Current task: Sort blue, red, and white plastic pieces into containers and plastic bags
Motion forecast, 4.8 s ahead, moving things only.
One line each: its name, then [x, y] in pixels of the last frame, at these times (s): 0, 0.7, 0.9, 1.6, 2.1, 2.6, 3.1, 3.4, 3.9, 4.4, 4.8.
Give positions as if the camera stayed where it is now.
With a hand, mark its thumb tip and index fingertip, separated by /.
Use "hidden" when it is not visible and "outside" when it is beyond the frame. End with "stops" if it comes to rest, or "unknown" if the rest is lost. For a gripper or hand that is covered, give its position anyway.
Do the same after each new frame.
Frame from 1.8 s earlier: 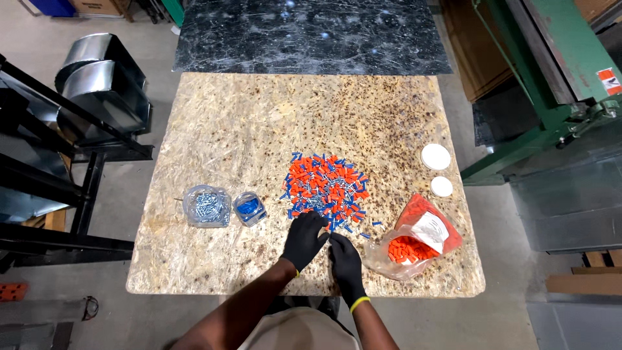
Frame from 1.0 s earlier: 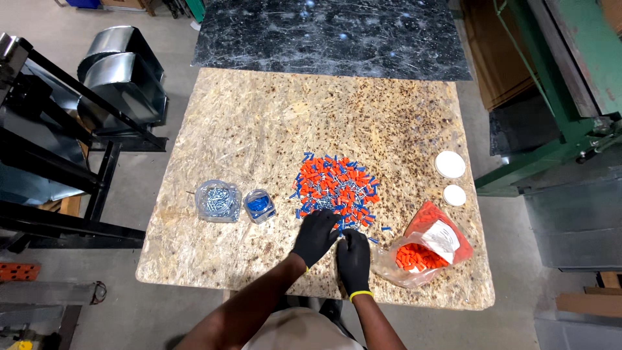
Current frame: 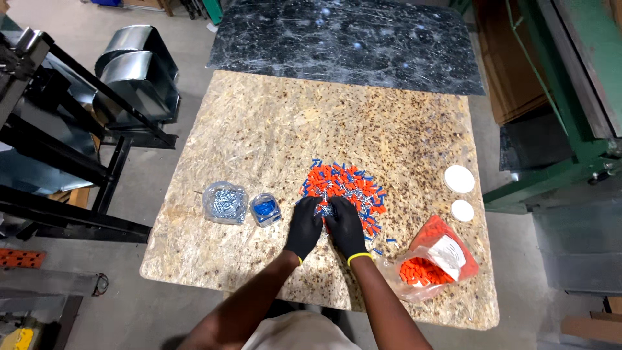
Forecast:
handful of silver screws: hidden hidden hidden [344, 197] [344, 198] [331, 201] [332, 198] [302, 198] [210, 188] hidden hidden
left hand: [320, 212]/[321, 197] [314, 218]/[318, 203] [314, 217]/[318, 202] [318, 205]/[322, 196] [325, 188]/[342, 184] [321, 185]/[337, 180] [318, 187]/[330, 186] [290, 184]/[295, 188] [191, 175]/[206, 173] [184, 173]/[211, 171] [189, 177]/[196, 161]
right hand: [327, 215]/[332, 198] [327, 213]/[326, 209] [328, 215]/[329, 210] [349, 198]/[349, 193] [347, 196]/[348, 192] [333, 199]/[330, 194] [363, 200]/[363, 194] [354, 222]/[351, 214] [332, 229]/[326, 222] [349, 226]/[334, 222] [368, 234]/[357, 231]

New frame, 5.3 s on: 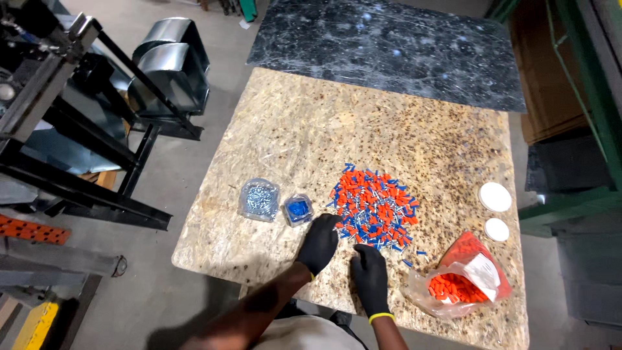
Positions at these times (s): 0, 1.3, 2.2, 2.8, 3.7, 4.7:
handful of blue plastic anchors: hidden hidden [343, 264] [361, 276] [369, 275] [377, 281]
left hand: [334, 231]/[343, 219] [326, 231]/[334, 223] [325, 244]/[333, 234] [344, 247]/[348, 236] [371, 259]/[373, 247] [373, 247]/[368, 238]
right hand: [358, 255]/[353, 248] [341, 253]/[333, 246] [348, 254]/[337, 251] [371, 265]/[360, 259] [380, 266]/[367, 256] [385, 273]/[374, 265]

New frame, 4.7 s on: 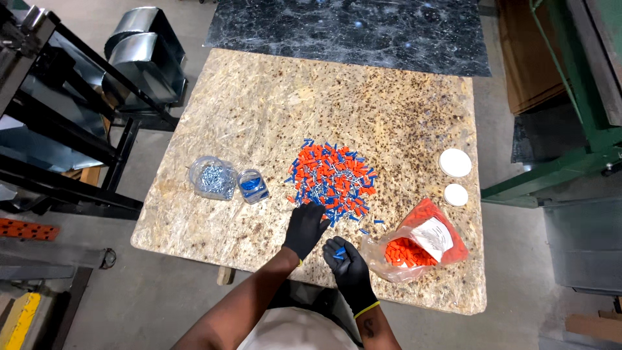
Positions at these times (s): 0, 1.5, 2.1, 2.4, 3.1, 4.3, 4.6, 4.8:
handful of blue plastic anchors: [339, 254] [343, 252] [342, 250] [340, 250] [340, 246] [269, 185] [256, 185] hidden
left hand: [329, 220]/[324, 212] [330, 222]/[334, 213] [326, 229]/[335, 213] [321, 231]/[325, 225] [326, 226]/[333, 221] [233, 202]/[234, 192] [229, 198]/[230, 184] [231, 196]/[233, 184]
right hand: [346, 246]/[337, 239] [337, 251]/[338, 238] [353, 239]/[338, 235] [352, 241]/[337, 237] [353, 240]/[341, 233] [285, 172]/[271, 173] [281, 167]/[269, 174] [278, 167]/[270, 172]

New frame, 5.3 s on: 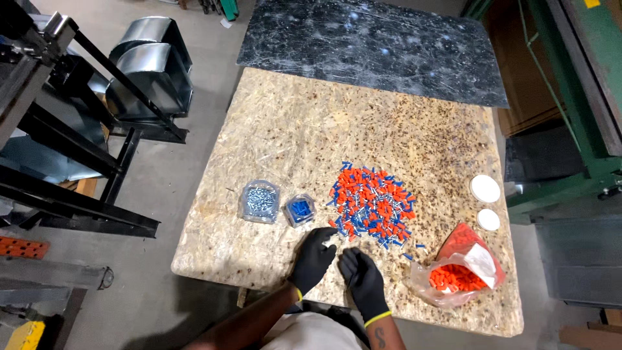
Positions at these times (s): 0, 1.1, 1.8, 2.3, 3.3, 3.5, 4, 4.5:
handful of orange-red plastic connectors: hidden hidden [366, 253] [441, 289] hidden hidden hidden hidden
single orange-red plastic connector: hidden hidden hidden hidden hidden hidden [377, 256] [379, 272]
left hand: [331, 247]/[336, 232] [353, 222]/[351, 227] [340, 235]/[346, 230] [349, 253]/[357, 254] [365, 223]/[369, 220] [365, 225]/[370, 214] [381, 240]/[379, 225] [380, 238]/[378, 232]
right hand: [358, 252]/[354, 251] [366, 248]/[355, 243] [374, 245]/[363, 237] [451, 283]/[439, 271] [381, 262]/[370, 255] [380, 256]/[369, 249] [394, 256]/[378, 246] [389, 266]/[377, 259]

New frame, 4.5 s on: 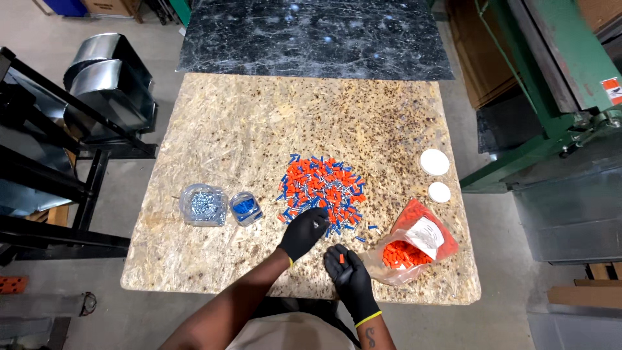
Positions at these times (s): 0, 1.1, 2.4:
single orange-red plastic connector: [341, 259] [329, 241] hidden
single silver screw: [316, 225] hidden [211, 196]
left hand: [330, 225]/[329, 220] [314, 210]/[324, 206] [273, 243]/[277, 247]
right hand: [350, 252]/[339, 246] [318, 239]/[315, 238] [215, 196]/[213, 199]

